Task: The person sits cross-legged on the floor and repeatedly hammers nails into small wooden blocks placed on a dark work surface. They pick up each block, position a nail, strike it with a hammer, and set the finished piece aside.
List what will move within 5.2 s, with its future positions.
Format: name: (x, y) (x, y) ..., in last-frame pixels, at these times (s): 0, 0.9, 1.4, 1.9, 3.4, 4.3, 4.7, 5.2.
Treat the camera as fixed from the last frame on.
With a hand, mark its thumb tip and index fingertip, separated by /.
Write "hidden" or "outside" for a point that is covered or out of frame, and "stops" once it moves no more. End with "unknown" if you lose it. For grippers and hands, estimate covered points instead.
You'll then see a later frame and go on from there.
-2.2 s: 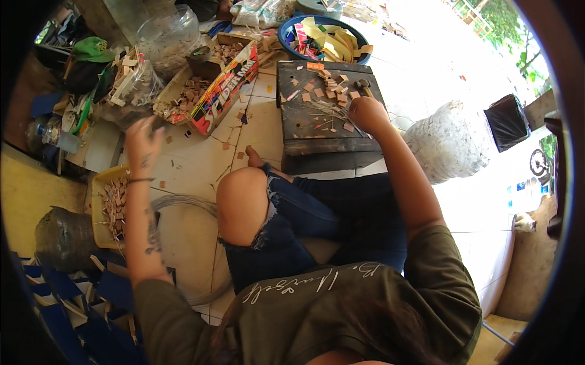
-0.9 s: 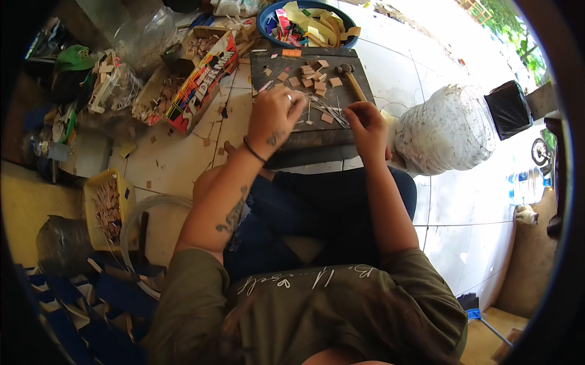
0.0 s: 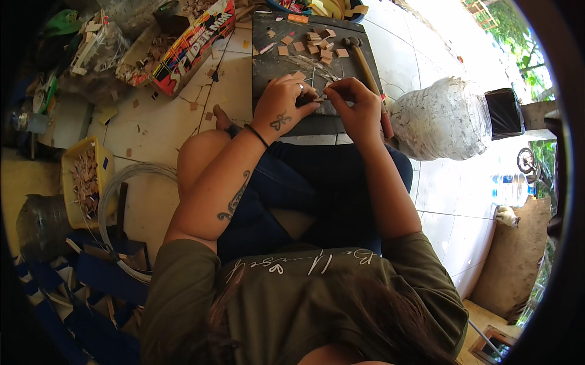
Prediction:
wooden-handled hammer: (370, 79) (370, 79) (370, 79) (370, 79) (377, 133) (380, 81) (370, 73) (370, 73)
left hand: (317, 105)/(313, 98) (318, 106)/(313, 99) (318, 106)/(312, 99) (322, 97)/(317, 95) (319, 97)/(315, 99) (229, 84)/(227, 84) (66, 176)/(62, 176) (284, 77)/(277, 69)
right hand: (327, 91)/(332, 89) (326, 92)/(332, 87) (326, 91)/(330, 89) (323, 94)/(328, 88) (381, 169)/(383, 135) (374, 100)/(377, 83) (339, 84)/(344, 82) (350, 75)/(348, 71)

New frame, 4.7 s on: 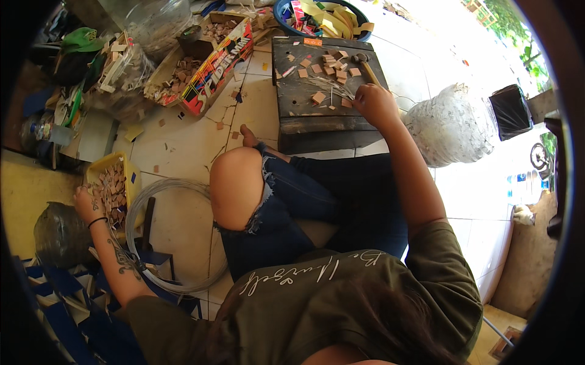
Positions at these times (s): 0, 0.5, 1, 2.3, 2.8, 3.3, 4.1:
small square wooden block: (318, 97) (318, 97) (327, 102) (335, 118) (335, 119) (335, 119) (339, 114)
thin metal nail: hidden (358, 97) (358, 97) (339, 115) (341, 116) (340, 116) (342, 109)
left hand: (92, 187)/(87, 187) (304, 97)/(298, 90) (324, 106)/(317, 98) (334, 122)/(332, 116) (335, 121)/(332, 115) (337, 123)/(332, 115) (340, 116)/(336, 113)
right hand: (354, 101)/(358, 99) (363, 92)/(361, 88) (361, 96)/(360, 92) (342, 112)/(344, 108) (344, 112)/(346, 108) (344, 112)/(346, 109) (348, 108)/(352, 98)

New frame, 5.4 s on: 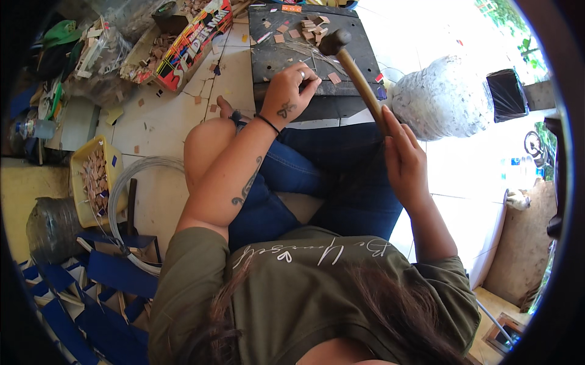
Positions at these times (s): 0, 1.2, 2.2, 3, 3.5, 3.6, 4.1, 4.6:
wooden-handled hammer: (367, 93) (365, 46) stops
small square wooden block: hidden hidden hidden (307, 33) (316, 56) (317, 78) (315, 84) (315, 83)
thin metal nail: hidden hidden hidden (350, 70) (350, 74) (341, 76) (323, 80) (321, 80)
left hand: (318, 81)/(313, 81) (91, 148)/(88, 148) (311, 35)/(308, 29) (306, 35)/(297, 30) (317, 62)/(313, 56) (316, 83)/(312, 76) (316, 89)/(310, 82) (316, 88)/(310, 81)
right hand: (385, 138)/(380, 107) (345, 72)/(351, 60) (344, 59)/(346, 59) (354, 63)/(353, 61) (353, 68)/(354, 66) (342, 72)/(345, 68) (325, 73)/(330, 71) (322, 74)/(329, 71)

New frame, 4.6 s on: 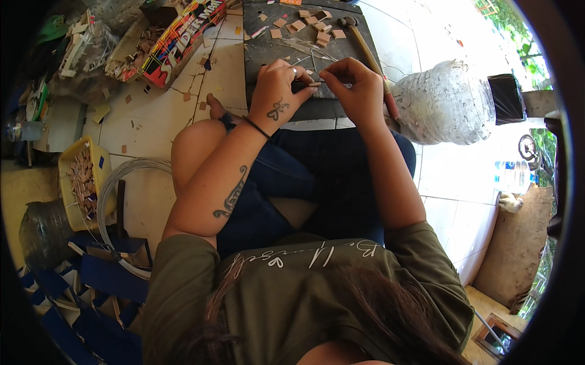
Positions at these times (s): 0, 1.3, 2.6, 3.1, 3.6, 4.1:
wooden-handled hammer: (373, 64) (373, 64) (376, 110) (380, 108) (392, 106) (395, 91)
right hand: (322, 75)/(329, 71) (318, 77)/(322, 73) (399, 162)/(398, 127) (402, 163)/(401, 128) (405, 159)/(410, 126) (402, 139)/(405, 108)

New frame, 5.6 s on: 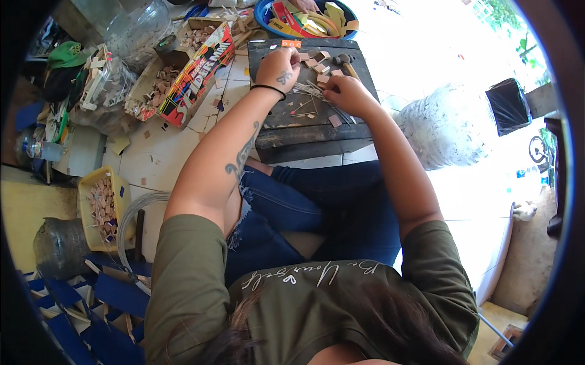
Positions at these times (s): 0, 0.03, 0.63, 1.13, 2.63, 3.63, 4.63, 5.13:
wooden-handled hammer: (353, 74) (353, 74) (353, 74) (353, 74) (369, 96) (348, 161) (371, 107) (353, 91)
small square wooden block: (303, 57) (303, 57) (307, 122) (309, 124) (316, 118) (315, 117) (310, 115) hidden
thin metal nail: hidden hidden (330, 103) (317, 117) hidden hidden hidden hidden
left hand: (301, 66)/(295, 61) (300, 66)/(294, 62) (307, 126)/(304, 120) (309, 128)/(305, 120) (316, 118)/(310, 120) (315, 119)/(309, 120) (304, 113)/(301, 112) (86, 184)/(85, 186)
right hand: (324, 95)/(328, 92) (325, 94)/(329, 92) (329, 107)/(323, 101) (319, 112)/(322, 109) (385, 114)/(380, 107) (385, 191)/(381, 160) (383, 134)/(384, 112) (329, 107)/(335, 101)

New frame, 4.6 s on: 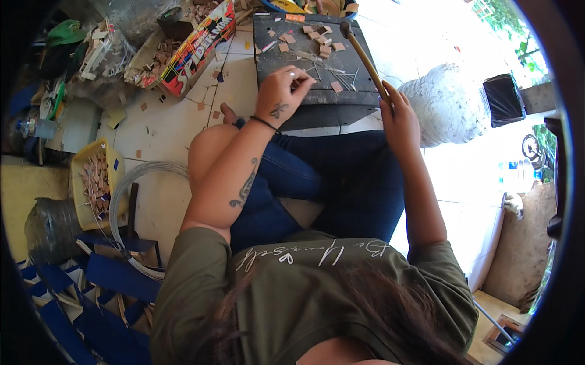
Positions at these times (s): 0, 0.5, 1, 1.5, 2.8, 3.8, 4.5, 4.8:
wooden-handled hammer: (372, 72) (356, 57) (356, 57) (356, 57) (356, 57) (356, 57) (356, 57) (365, 65)
small square wooden block: hidden hidden hidden (306, 31) (312, 89) (313, 89) (318, 85) (318, 85)
thin metal nail: hidden hidden hidden (340, 68) (320, 85) (317, 85) hidden hidden
left hand: (307, 78)/(304, 78) (80, 156)/(79, 159) (118, 107)/(109, 100) (304, 37)/(301, 25) (311, 94)/(310, 89) (312, 94)/(307, 90) (319, 86)/(314, 87) (319, 88)/(314, 88)
right hand: (382, 102)/(383, 82) (330, 77)/(335, 72) (320, 73)/(329, 67) (340, 69)/(341, 69) (323, 82)/(325, 79) (319, 83)/(323, 80) (346, 73)/(358, 66) (370, 77)/(375, 72)

